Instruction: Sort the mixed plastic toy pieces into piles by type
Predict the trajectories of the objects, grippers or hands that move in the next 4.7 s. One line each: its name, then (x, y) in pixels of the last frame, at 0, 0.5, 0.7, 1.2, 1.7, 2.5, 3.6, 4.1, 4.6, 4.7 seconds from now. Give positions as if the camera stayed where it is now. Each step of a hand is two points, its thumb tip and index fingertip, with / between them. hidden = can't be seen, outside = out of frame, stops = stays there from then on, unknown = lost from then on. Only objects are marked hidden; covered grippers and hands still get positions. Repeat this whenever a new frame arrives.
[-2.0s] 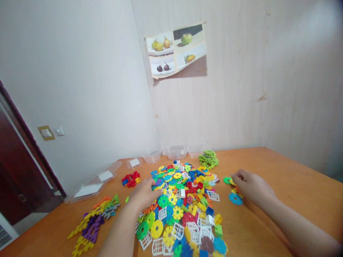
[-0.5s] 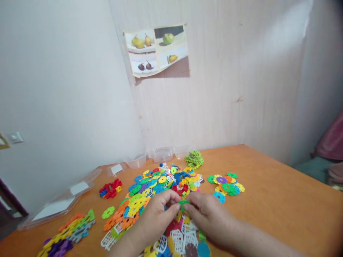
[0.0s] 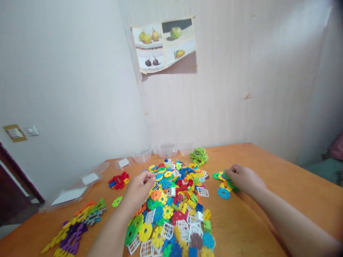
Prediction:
blue snowflake disc: (166, 183) (166, 183) (166, 185) (173, 186) (198, 188) hidden (225, 178) stops
small white brick: (173, 191) (173, 191) (173, 191) (173, 191) (173, 192) (172, 194) (153, 174) (135, 174) (121, 174) (121, 174)
left hand: (156, 178)/(156, 181) (165, 191)/(166, 183) (167, 191)/(170, 186) (171, 183)/(172, 181) (183, 190)/(184, 183) (176, 199)/(181, 192) (157, 175)/(156, 171) unknown
right hand: (226, 170)/(233, 179) (225, 172)/(227, 174) (220, 173)/(221, 177) (203, 183)/(202, 185) (200, 186)/(197, 189) (214, 174)/(213, 177) (200, 185)/(202, 192) stops

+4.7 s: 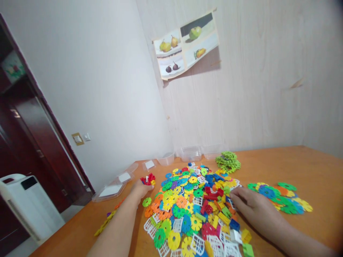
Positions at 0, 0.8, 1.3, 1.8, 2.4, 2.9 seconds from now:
right hand: (232, 196)/(233, 204) (232, 194)/(234, 203) (231, 193)/(242, 207) stops

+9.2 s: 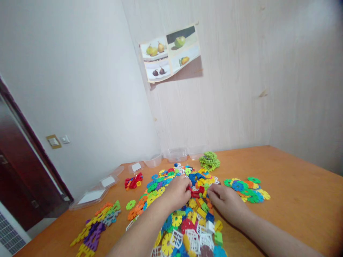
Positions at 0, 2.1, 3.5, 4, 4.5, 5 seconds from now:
left hand: (188, 192)/(192, 191) (141, 173)/(139, 170) (134, 174)/(132, 178) unknown
right hand: (210, 191)/(214, 201) (210, 190)/(215, 200) (208, 190)/(205, 191) (208, 189)/(206, 193) (210, 189)/(207, 194) (212, 186)/(208, 185)

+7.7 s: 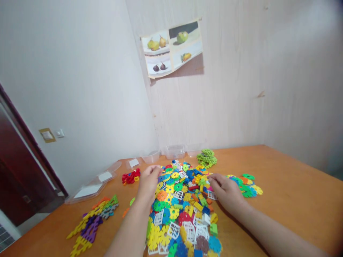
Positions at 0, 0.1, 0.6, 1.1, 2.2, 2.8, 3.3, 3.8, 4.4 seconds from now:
yellow snowflake disc: hidden hidden hidden hidden hidden hidden hidden (173, 180) (203, 182)
left hand: (160, 167)/(161, 169) (167, 170)/(168, 173) (189, 190)/(193, 190) (190, 205)/(201, 196) (196, 201)/(200, 202) (171, 186)/(169, 181) (172, 187)/(171, 188) (171, 177)/(169, 185) (191, 189)/(193, 192)
right hand: (211, 179)/(208, 183) (214, 178)/(210, 179) (214, 194)/(216, 196) (208, 198)/(204, 198) (229, 182)/(225, 181) (210, 189)/(207, 191) (208, 192)/(204, 194) (210, 187)/(207, 187) (210, 184)/(204, 182)

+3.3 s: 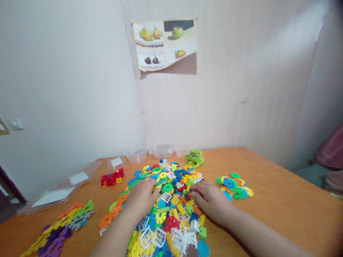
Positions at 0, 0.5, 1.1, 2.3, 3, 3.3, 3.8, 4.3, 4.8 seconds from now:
yellow snowflake disc: hidden (160, 181) (192, 182) hidden hidden hidden (226, 183) hidden hidden
blue snowflake disc: hidden hidden hidden hidden hidden (157, 187) (179, 195) (215, 176) hidden
left hand: (159, 188)/(158, 190) (159, 177)/(156, 186) (180, 190)/(181, 193) (160, 189)/(160, 180) (157, 186)/(161, 185) (154, 189)/(159, 184) (175, 188)/(177, 180) (169, 191)/(172, 183) (170, 194)/(171, 186)
right hand: (195, 192)/(191, 195) (198, 187)/(194, 187) (198, 184)/(192, 182) (218, 182)/(215, 180) (209, 183)/(206, 179) (208, 183)/(205, 180) (193, 192)/(189, 181) (217, 172)/(213, 171) (216, 174)/(215, 172)

